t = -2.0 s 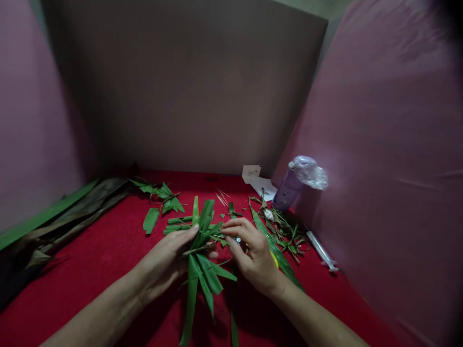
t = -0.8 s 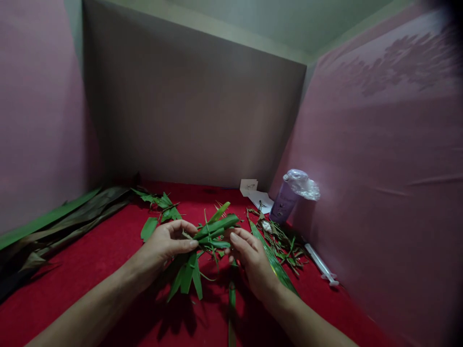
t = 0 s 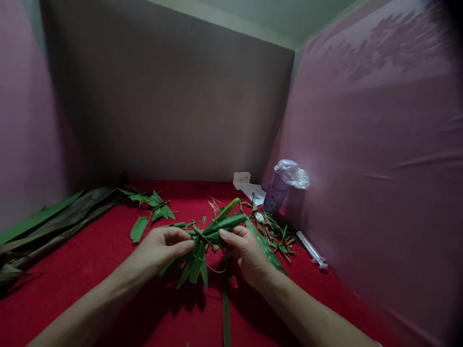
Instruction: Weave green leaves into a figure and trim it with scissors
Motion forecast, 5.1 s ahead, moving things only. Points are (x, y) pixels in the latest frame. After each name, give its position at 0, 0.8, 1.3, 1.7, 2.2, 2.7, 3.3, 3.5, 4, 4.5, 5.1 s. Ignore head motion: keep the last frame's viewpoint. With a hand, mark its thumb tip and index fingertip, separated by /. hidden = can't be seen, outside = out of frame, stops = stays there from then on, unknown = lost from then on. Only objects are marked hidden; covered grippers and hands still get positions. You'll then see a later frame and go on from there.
woven green leaf figure: (202, 241) (196, 267) (185, 257) stops
left hand: (198, 240)/(194, 242) (199, 258)/(199, 252) (194, 240)/(186, 240) (195, 244)/(189, 239) (192, 241)/(181, 240) (194, 247)/(190, 236) (193, 239)/(187, 236) (191, 237)/(182, 235) (189, 234)/(183, 236) (187, 231)/(182, 238) (190, 234)/(182, 235)
right hand: (221, 233)/(219, 235) (208, 256)/(204, 250) (206, 252)/(217, 257) (210, 249)/(214, 258) (211, 251)/(216, 260) (211, 253)/(213, 261) (212, 252)/(211, 258) (214, 251)/(213, 258) (216, 251)/(210, 254) (214, 250)/(208, 254) (211, 245)/(212, 246)

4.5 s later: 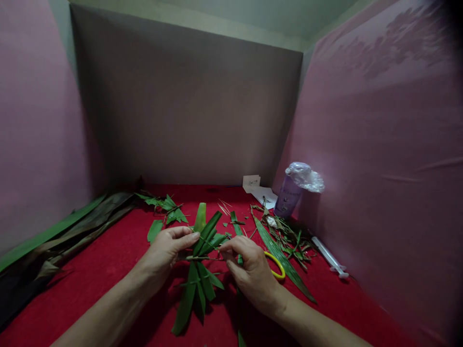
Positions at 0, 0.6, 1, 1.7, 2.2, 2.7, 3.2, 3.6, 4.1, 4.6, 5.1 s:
woven green leaf figure: (197, 257) (199, 257) (204, 263) (211, 262) (215, 262) (210, 259) (209, 259) stops
left hand: (201, 235)/(196, 241) (204, 237)/(196, 238) (207, 239)/(199, 245) (209, 251)/(200, 247) (215, 254)/(212, 249) (210, 250)/(204, 244) (214, 249)/(213, 242) (214, 249)/(212, 246) (213, 249)/(210, 246) (209, 242)/(209, 239) (206, 247)/(200, 238)
right hand: (227, 253)/(221, 257) (224, 248)/(225, 250) (222, 247)/(223, 250) (228, 241)/(231, 245) (228, 240)/(232, 245) (230, 236)/(230, 240) (227, 245)/(230, 252) (226, 248)/(230, 256) (227, 248)/(231, 256) (229, 247)/(232, 256) (229, 244)/(231, 253)

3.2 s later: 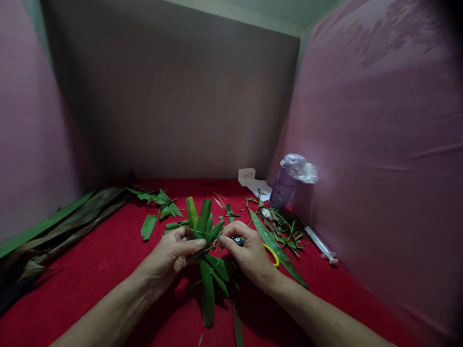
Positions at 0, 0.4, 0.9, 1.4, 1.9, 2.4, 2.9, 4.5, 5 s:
woven green leaf figure: (203, 253) (200, 255) (200, 254) (199, 253) (201, 252) (202, 252) (198, 249) (210, 240) (211, 247)
left hand: (208, 242)/(207, 235) (209, 242)/(207, 239) (208, 242)/(205, 239) (203, 235)/(204, 233) (201, 240)/(194, 232) (200, 239)/(197, 234) (191, 234)/(189, 229) (177, 207)/(171, 198) (186, 213)/(186, 198)
right hand: (222, 237)/(225, 245) (221, 241)/(225, 248) (222, 240)/(226, 249) (224, 239)/(227, 248) (224, 237)/(226, 245) (224, 237)/(226, 245) (228, 230)/(227, 230) (233, 233)/(233, 233) (230, 239)/(231, 240)

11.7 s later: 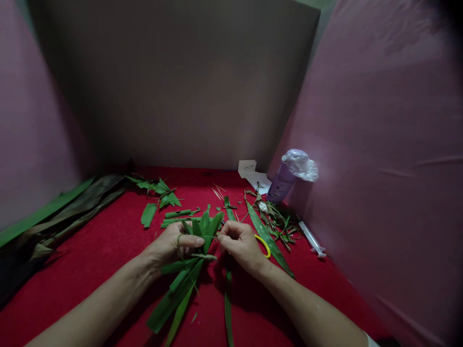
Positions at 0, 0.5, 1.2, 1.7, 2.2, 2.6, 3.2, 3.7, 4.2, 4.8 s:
left hand: (206, 242)/(206, 235) (204, 241)/(204, 233) (206, 244)/(206, 234) (196, 251)/(208, 230) (195, 221)/(203, 224) (200, 236)/(203, 228) (204, 240)/(206, 229) (203, 239)/(205, 230) (202, 240)/(203, 230) (200, 242)/(203, 230)

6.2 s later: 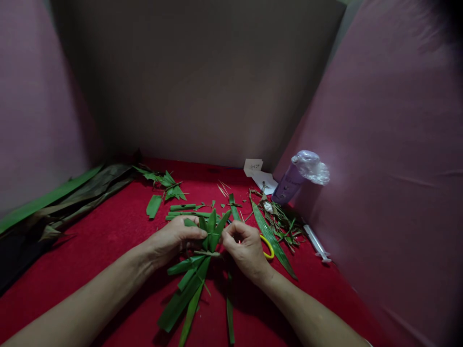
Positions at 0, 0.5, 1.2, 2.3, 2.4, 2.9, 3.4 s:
left hand: (211, 235)/(209, 230) (207, 230)/(206, 226) (206, 229)/(205, 225) (208, 236)/(211, 223) (208, 236)/(211, 223) (206, 224)/(204, 223) (206, 227)/(205, 225)
right hand: (225, 233)/(228, 244) (223, 226)/(222, 232) (215, 239)/(214, 237) (215, 239)/(217, 241) (216, 239)/(217, 241) (218, 233)/(217, 231) (222, 229)/(221, 229)

